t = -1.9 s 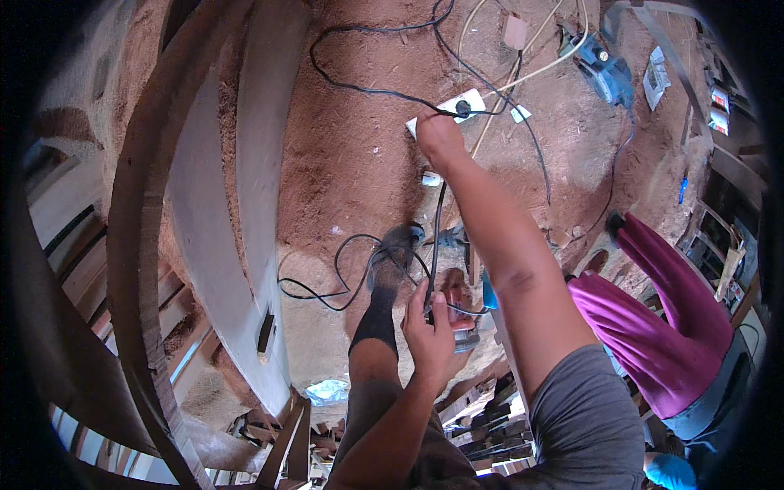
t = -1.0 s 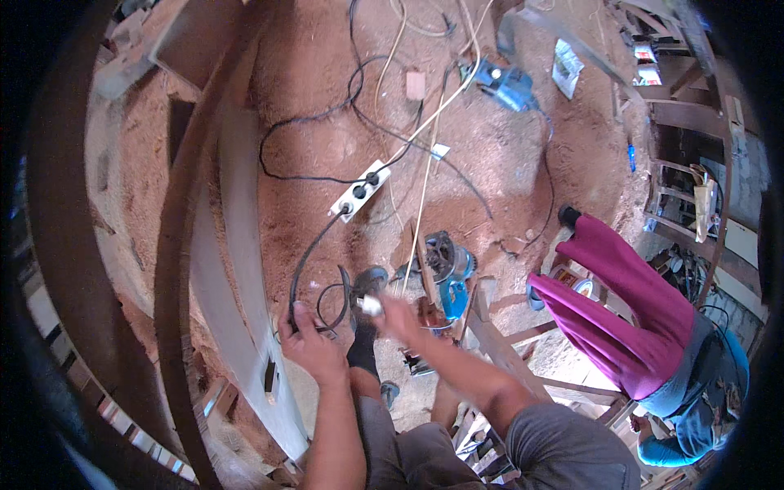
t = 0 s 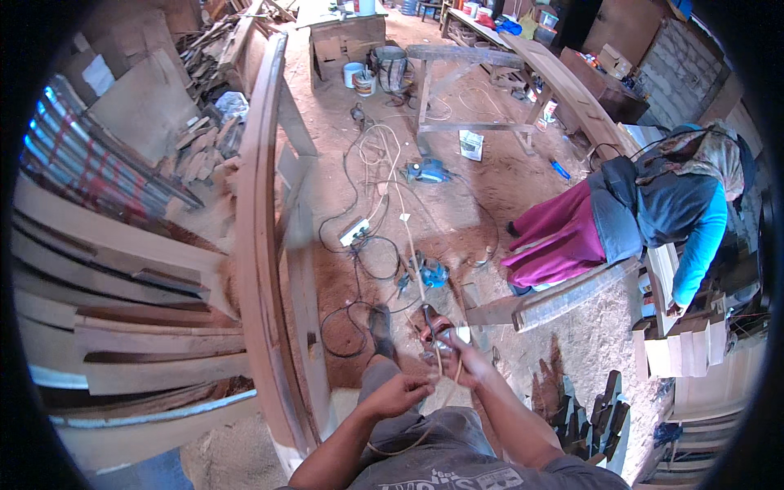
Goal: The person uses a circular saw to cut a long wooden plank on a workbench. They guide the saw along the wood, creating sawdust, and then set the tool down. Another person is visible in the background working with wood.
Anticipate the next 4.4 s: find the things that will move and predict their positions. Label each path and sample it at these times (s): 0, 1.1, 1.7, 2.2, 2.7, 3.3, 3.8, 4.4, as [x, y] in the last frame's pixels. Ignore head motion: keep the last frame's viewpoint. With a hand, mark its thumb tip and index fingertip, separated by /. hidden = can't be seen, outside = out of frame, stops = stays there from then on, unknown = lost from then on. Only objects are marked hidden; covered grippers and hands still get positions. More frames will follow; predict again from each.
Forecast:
cream extension cord with white plug: [435, 343] [497, 426] [457, 443] [582, 424] [481, 424] [658, 435] [543, 429] outside
left hand: [432, 390]/[434, 384] [414, 297]/[417, 304] outside [433, 291]/[483, 311] [278, 186]/[275, 175] [139, 102]/[155, 70] unknown
right hand: [452, 332]/[436, 335] outside [483, 358]/[461, 360] unknown

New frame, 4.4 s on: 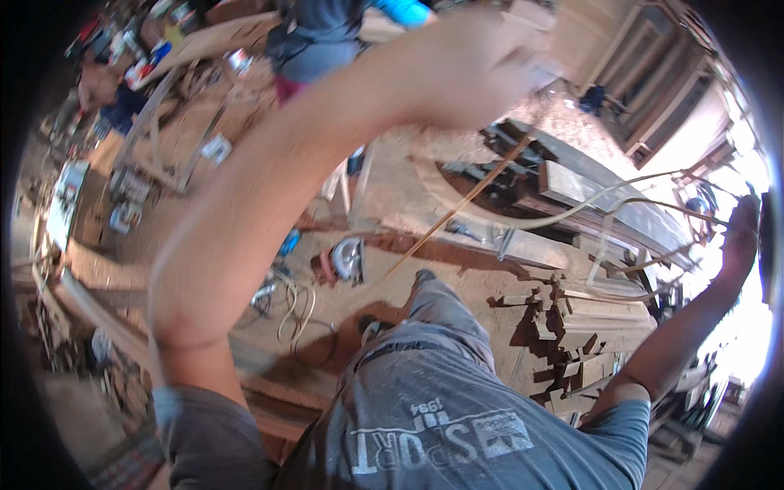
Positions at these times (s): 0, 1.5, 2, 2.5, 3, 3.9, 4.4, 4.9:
cream extension cord with white plug: [539, 222] [555, 229] [479, 197] [464, 128] [437, 157] [443, 100] [441, 130] [443, 88]
left hand: [527, 96]/[495, 90] [411, 284]/[405, 296] [390, 343]/[378, 347] [335, 332]/[341, 335] [358, 352]/[355, 358] [371, 261]/[361, 252] [422, 302]/[415, 291] [374, 344]/[374, 348]
right hand: [739, 207]/[739, 192] [672, 96]/[663, 95] [539, 84]/[538, 86] [528, 68]/[521, 63] [572, 9]/[579, 14] [516, 24]/[519, 31] [462, 52]/[464, 59] [503, 36]/[500, 36]

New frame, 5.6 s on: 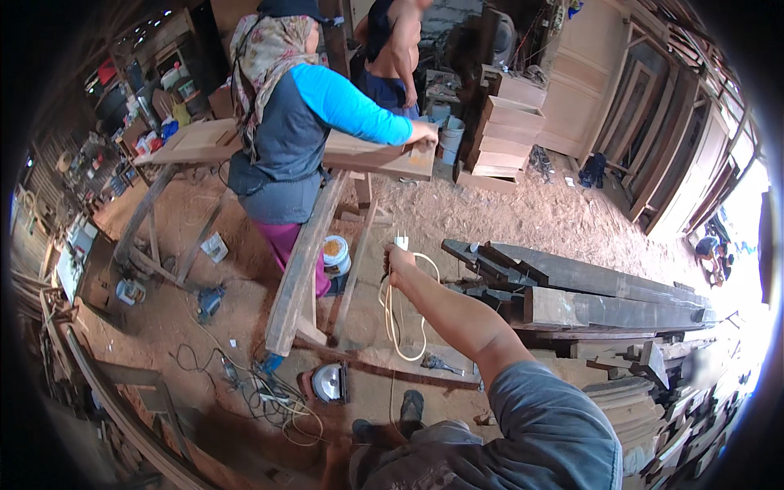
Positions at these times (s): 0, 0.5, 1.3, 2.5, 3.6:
cream extension cord with white plug: [402, 312] [381, 268] [455, 190] [425, 187] [442, 222]
left hand: [355, 443]/[347, 438] [327, 400]/[329, 397] [328, 344]/[329, 347] [334, 449]/[331, 453] [334, 435]/[330, 439]
right hand: [384, 242]/[385, 246] [430, 186]/[431, 193] [497, 108]/[497, 106] [457, 84]/[450, 81] [486, 106]/[481, 106]

